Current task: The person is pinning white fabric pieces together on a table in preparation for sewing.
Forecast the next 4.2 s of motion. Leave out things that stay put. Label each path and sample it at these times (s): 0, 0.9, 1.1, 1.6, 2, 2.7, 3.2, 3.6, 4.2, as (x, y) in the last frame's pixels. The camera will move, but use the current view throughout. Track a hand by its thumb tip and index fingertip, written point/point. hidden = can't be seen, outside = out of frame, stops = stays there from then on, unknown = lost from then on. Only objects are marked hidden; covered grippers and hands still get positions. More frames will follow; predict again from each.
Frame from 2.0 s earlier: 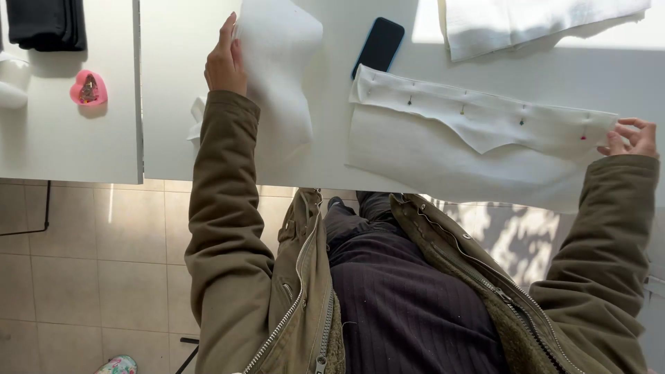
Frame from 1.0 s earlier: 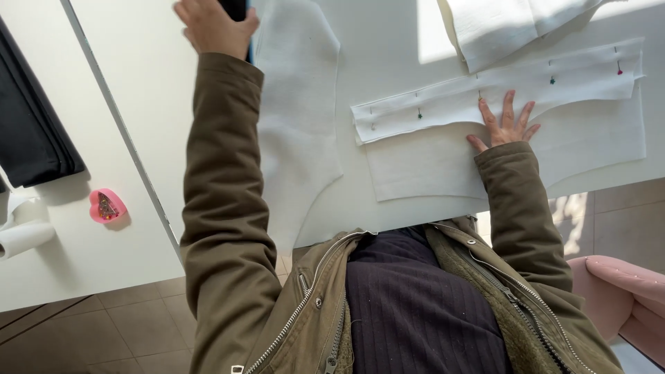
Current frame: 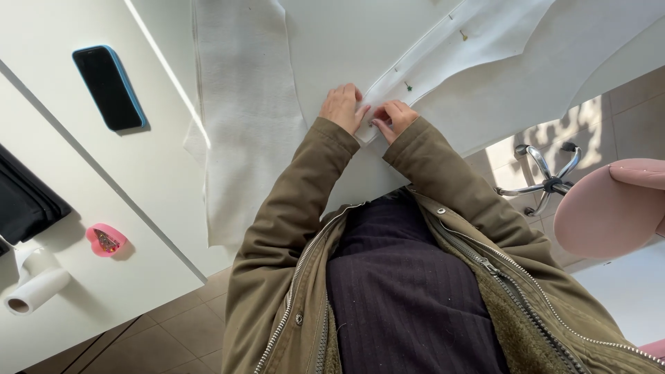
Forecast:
white fabric piece with seamed strip: (499, 68) (453, 72) (455, 74) (459, 68) (465, 61) (445, 90) (467, 62) (476, 61) (467, 54)
left hand: (366, 109)/(355, 93) (372, 108)/(361, 100) (403, 81)/(388, 76) (419, 66)/(405, 64) (465, 34)/(450, 40) outside outside outside (510, 69)/(541, 7)
right hand: (375, 121)/(378, 115) (411, 124)/(414, 123) (422, 89)/(421, 87) (449, 90)/(451, 94) (462, 51)/(466, 47) outside outside outside (603, 13)/(602, 14)

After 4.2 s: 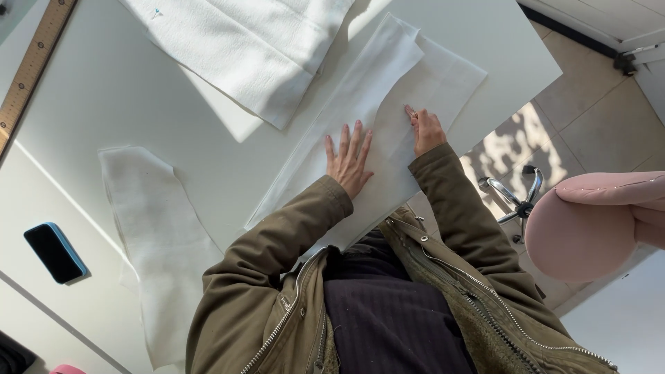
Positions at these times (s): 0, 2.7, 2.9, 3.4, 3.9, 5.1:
white fabric piece with seamed strip: (379, 135) (341, 109) (364, 92) (319, 149) stops
white fabric piece with seamed strip: (161, 249) (161, 249) (161, 249) (161, 249) (161, 249) (162, 294)
bunch of colored-head pins: (412, 114) hidden hidden hidden (108, 324) (108, 323)
left hand: (367, 170)/(365, 129) (242, 259)/(239, 251) (270, 253)/(270, 250) (267, 269)/(250, 251) (182, 365)/(162, 358) (152, 364)/(129, 361)
right hand: (417, 120)/(417, 120) outside/(488, 10) (499, 19)/(487, 30) (214, 190)/(218, 196) (128, 305)/(116, 307) (206, 256)/(217, 234)

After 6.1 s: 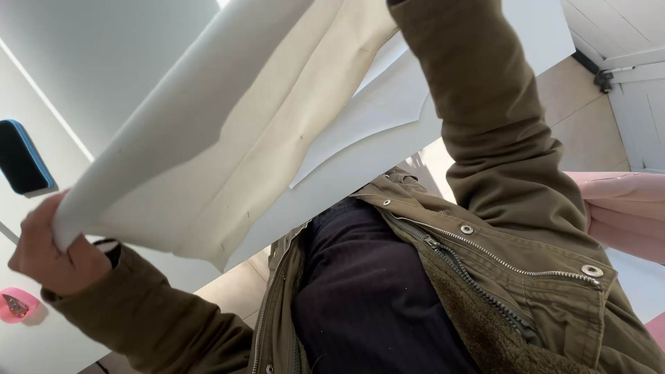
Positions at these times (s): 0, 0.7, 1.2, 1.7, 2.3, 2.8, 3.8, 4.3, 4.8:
white fabric piece with seamed strip: (244, 135) (363, 85) (359, 84) (359, 86) (210, 159) (211, 158) (202, 145) (187, 143) (169, 119)
bunch of colored-head pins: hidden hidden hidden hidden hidden hidden hidden (149, 128) (104, 75)
left hand: (60, 225)/(69, 204) (287, 168)/(300, 157) (288, 183)/(287, 161) (254, 111)/(235, 98) (185, 247)/(176, 251) (213, 224)/(211, 223) (198, 192)/(203, 191) (158, 132)/(162, 131) (127, 86)/(131, 86)

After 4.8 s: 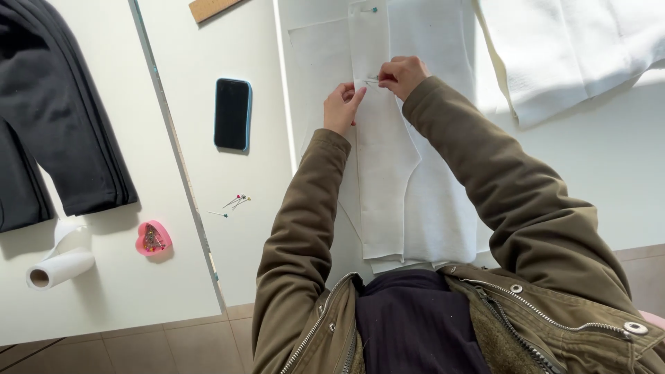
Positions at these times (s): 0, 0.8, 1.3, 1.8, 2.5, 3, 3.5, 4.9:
black phone in blue case: (233, 114) (233, 114) (233, 114) (233, 114) (233, 114) (226, 110) (212, 106) (212, 106)
white fabric piece with seamed strip: (395, 135) (389, 119) (389, 106) (384, 127) (384, 127) (384, 127) (384, 127) hidden
bunch of colored-head pins: (374, 80) (393, 66) (381, 62) (369, 57) (252, 181) (243, 187) stops
left hand: (365, 90)/(360, 89) (359, 66)/(358, 68) outside (331, 22)/(337, 18) (256, 207)/(224, 202) (248, 207)/(207, 204) (242, 214)/(209, 206) (365, 225)/(367, 202)
right hand: (384, 87)/(385, 83) (398, 72)/(400, 67) outside (375, 67)/(378, 65) (262, 181)/(264, 175) (239, 132)/(245, 110) (310, 118)/(308, 101) unknown

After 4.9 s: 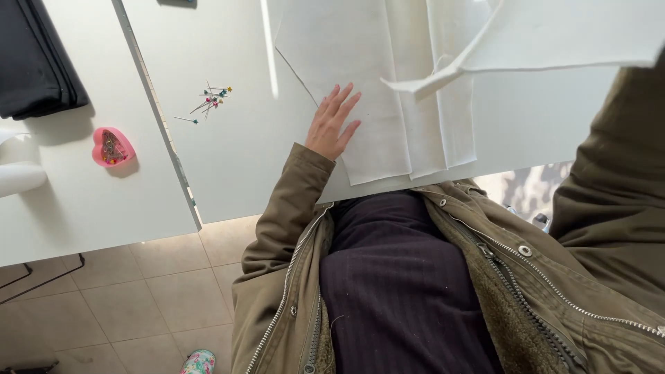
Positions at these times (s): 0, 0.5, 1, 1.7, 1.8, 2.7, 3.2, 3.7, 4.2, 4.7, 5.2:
white fabric piece with seamed strip: hidden hidden (573, 88) outside outside (382, 0) (379, 38) (400, 85) (394, 101) (394, 114) (396, 112)
left hand: (356, 122)/(359, 93) (424, 120)/(402, 38) (453, 106)/(463, 81) (304, 29)/(300, 21) (302, 24)/(297, 23) (295, 46)/(304, 41) (338, 90)/(342, 91) (328, 112)/(333, 99) (344, 139)/(347, 133) (349, 156)/(349, 148) (350, 162)/(351, 152)

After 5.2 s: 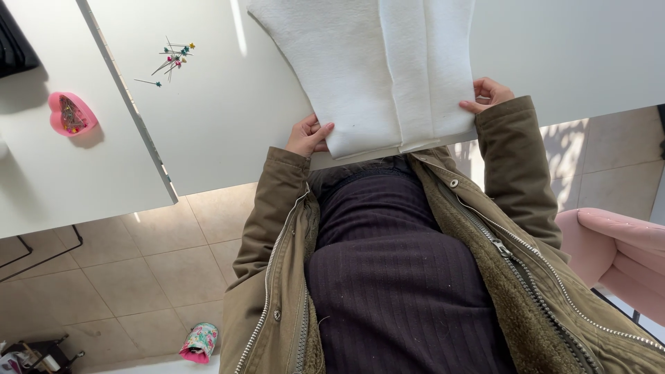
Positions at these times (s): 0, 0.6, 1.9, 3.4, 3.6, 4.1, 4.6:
white fabric piece with seamed strip: (379, 68) (378, 50) (389, 56) (403, 28) stops
left hand: (330, 125)/(332, 115) (333, 134)/(333, 135) (320, 136)/(324, 105) (231, 94)/(228, 86) (249, 68)/(239, 61) (279, 11)/(268, 12) (280, 26)/(280, 30)
right hand: (463, 102)/(467, 89) (475, 110)/(479, 84) (413, 82)/(422, 37) (368, 37)/outside outside outside outside

